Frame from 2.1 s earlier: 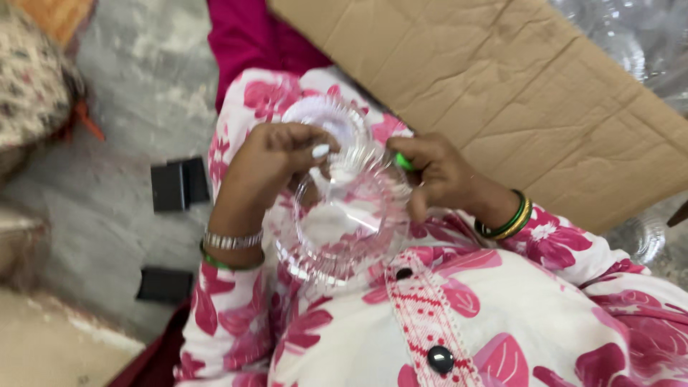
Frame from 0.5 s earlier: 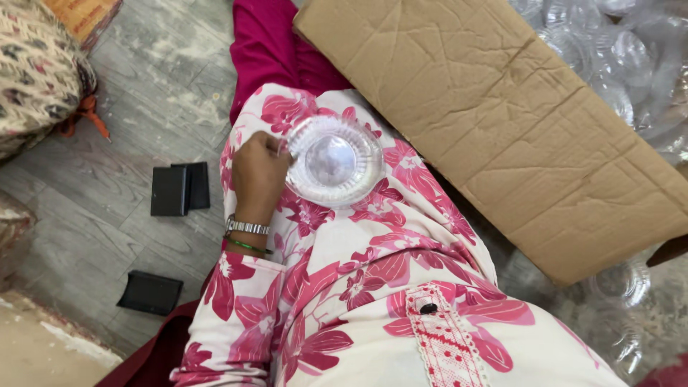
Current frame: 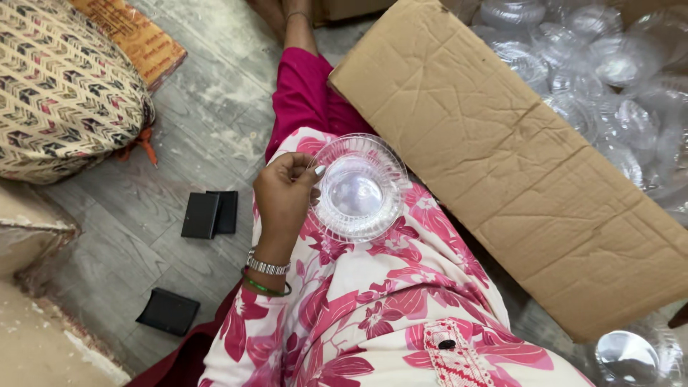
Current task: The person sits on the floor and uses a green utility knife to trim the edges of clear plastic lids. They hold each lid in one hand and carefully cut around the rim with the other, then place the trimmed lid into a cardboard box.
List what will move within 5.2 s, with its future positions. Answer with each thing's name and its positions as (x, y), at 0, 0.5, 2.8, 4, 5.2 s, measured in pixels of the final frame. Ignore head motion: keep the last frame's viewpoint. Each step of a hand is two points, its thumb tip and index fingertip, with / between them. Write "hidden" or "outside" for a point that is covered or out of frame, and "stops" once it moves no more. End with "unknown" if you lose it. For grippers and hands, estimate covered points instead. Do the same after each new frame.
green utility knife: hidden hidden hidden (517, 167) (467, 191)
clear plastic lid: (358, 185) (369, 171) (363, 162) (460, 128) (415, 161)
clear plastic lid: hidden hidden hidden (352, 187) (382, 182)
left hand: (316, 168)/(314, 163) (314, 160)/(312, 155) (314, 152)/(305, 149) (305, 171)/(300, 169) (362, 161)/(373, 159)

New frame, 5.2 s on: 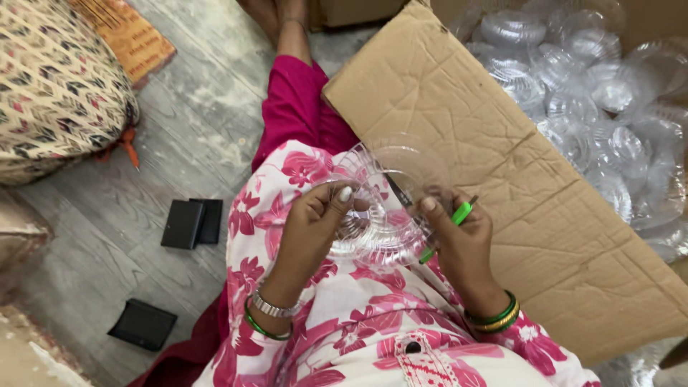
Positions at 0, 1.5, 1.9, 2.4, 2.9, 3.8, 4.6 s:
green utility knife: (449, 228) (424, 260) (420, 265) (413, 275) (405, 270) (416, 282) (405, 287)
clear plastic lid: (400, 193) (353, 337) (356, 345) (344, 343) (345, 350) (345, 350) (338, 348)
left hand: (346, 194)/(358, 190) (370, 265)/(369, 270) (375, 273)/(373, 279) (361, 269)/(359, 276) (363, 271)/(359, 280) (357, 269)/(356, 279) (351, 268)/(350, 280)
right hand: (429, 205)/(427, 193) (456, 327)/(407, 272) (467, 346)/(402, 280) (435, 340)/(421, 283) (440, 355)/(403, 281) outside/(380, 272) (435, 379)/(402, 293)

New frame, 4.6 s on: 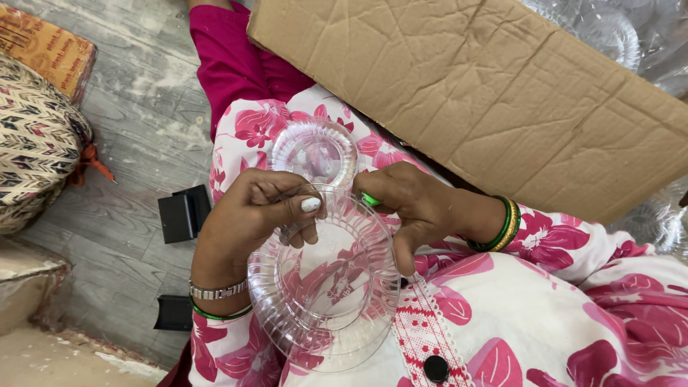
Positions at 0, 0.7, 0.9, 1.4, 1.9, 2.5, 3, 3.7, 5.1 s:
green utility knife: (370, 200) (373, 213) (371, 200) (369, 193) (368, 199) (370, 190) (375, 190) (377, 195) (374, 183)
clear plastic lid: (324, 275) (313, 273) (316, 267) (320, 265) (316, 267) (320, 260) (313, 267) (306, 256) (316, 250)
left hand: (314, 198)/(319, 210) (301, 200)/(305, 209) (299, 197)/(305, 203) (302, 195)/(308, 202) (299, 198)/(306, 200) (297, 185)/(308, 191) (293, 206)/(308, 178) (275, 198)/(290, 175) (283, 193)/(297, 171)
right hand: (414, 275)/(373, 207) (392, 274)/(374, 215) (417, 285)/(359, 200) (413, 282)/(348, 202) (398, 281)/(349, 203) (400, 265)/(376, 202) (410, 273)/(382, 204) (390, 250)/(375, 201) (395, 270)/(361, 194)

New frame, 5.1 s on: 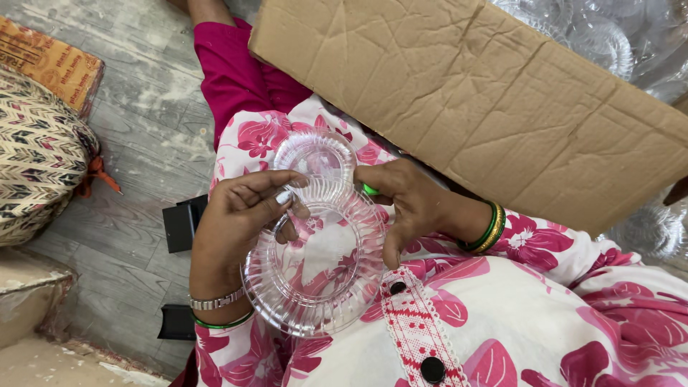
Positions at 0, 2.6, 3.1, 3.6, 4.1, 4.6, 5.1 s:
green utility knife: (371, 189) outside (430, 146) (430, 169) (385, 167) (364, 182) (372, 190)
clear plastic lid: hidden (303, 138) (331, 147) (324, 144) (330, 252) (335, 257) (333, 263)
left hand: (283, 200)/(296, 178) (262, 161)/(258, 160) (276, 159)/(274, 151) (262, 149)/(285, 147) (298, 189)/(310, 211) (313, 193)/(324, 214) (312, 196)/(320, 220)
right hand: (392, 274)/(359, 200) outside (393, 127)/(384, 115) (404, 152)/(400, 145) (414, 209)/(382, 176) (405, 244)/(365, 194) (402, 244)/(391, 193)

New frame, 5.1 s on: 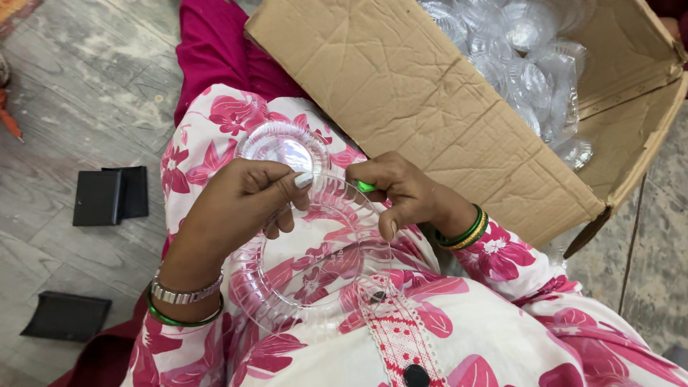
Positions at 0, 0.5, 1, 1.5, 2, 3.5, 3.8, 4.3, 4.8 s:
green utility knife: (365, 186) (376, 202) (371, 197) (381, 212) (374, 213) (422, 153) (432, 149) (435, 146) (447, 151)
clear plastic lid: (310, 254) (310, 255) (313, 258) (309, 252) (291, 247) (351, 98) (373, 91) (382, 88) (411, 78)
clear plastic lid: hidden hidden hidden hidden hidden hidden (285, 154) (255, 103) (245, 80)
left hand: (303, 179)/(303, 207) (301, 180)/(301, 208) (304, 182)/(304, 209) (299, 177)/(299, 206) (289, 182)/(293, 205) (273, 127)/(268, 130) (253, 166)/(229, 165) (217, 122)/(212, 119) (199, 117)/(184, 113)
right hand: (393, 239)/(376, 196) (390, 250)/(378, 207) (406, 276)/(375, 207) (393, 266)/(382, 213) (376, 251)/(377, 217) (402, 128)/(404, 107) (418, 118)/(418, 103) (423, 116)/(422, 99) (446, 120)/(449, 102)

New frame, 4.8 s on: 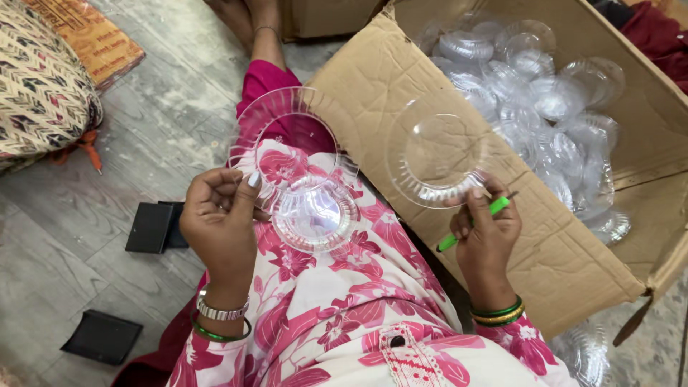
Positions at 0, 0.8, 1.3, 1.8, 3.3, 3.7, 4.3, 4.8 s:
green utility knife: (476, 221) (456, 216) (459, 217) (464, 223) (466, 218) (468, 222) (451, 223) (465, 219)
clear plastic lid: (443, 151) (411, 170) (419, 174) (444, 168) (427, 169) (429, 174) (405, 171) (425, 163)
clear plastic lid: hidden (317, 210) (306, 172) (302, 154) hidden hidden hidden hidden
clear plastic lid: hidden hidden hidden hidden (298, 155) (304, 158) (355, 185) hidden
left hand: (251, 177)/(239, 172) (287, 217)/(266, 217) (258, 179)/(256, 176) (252, 179)/(242, 177) (248, 173)/(242, 167) (255, 179)/(249, 167) (309, 189)/(302, 181) (267, 210)/(257, 209)
right hand: (475, 192)/(479, 175) (442, 188)/(445, 174) (450, 188)/(453, 172) (465, 189)/(467, 177) (461, 184)/(463, 169) (467, 187)/(467, 170) (443, 190)/(446, 168) (460, 186)/(468, 176)

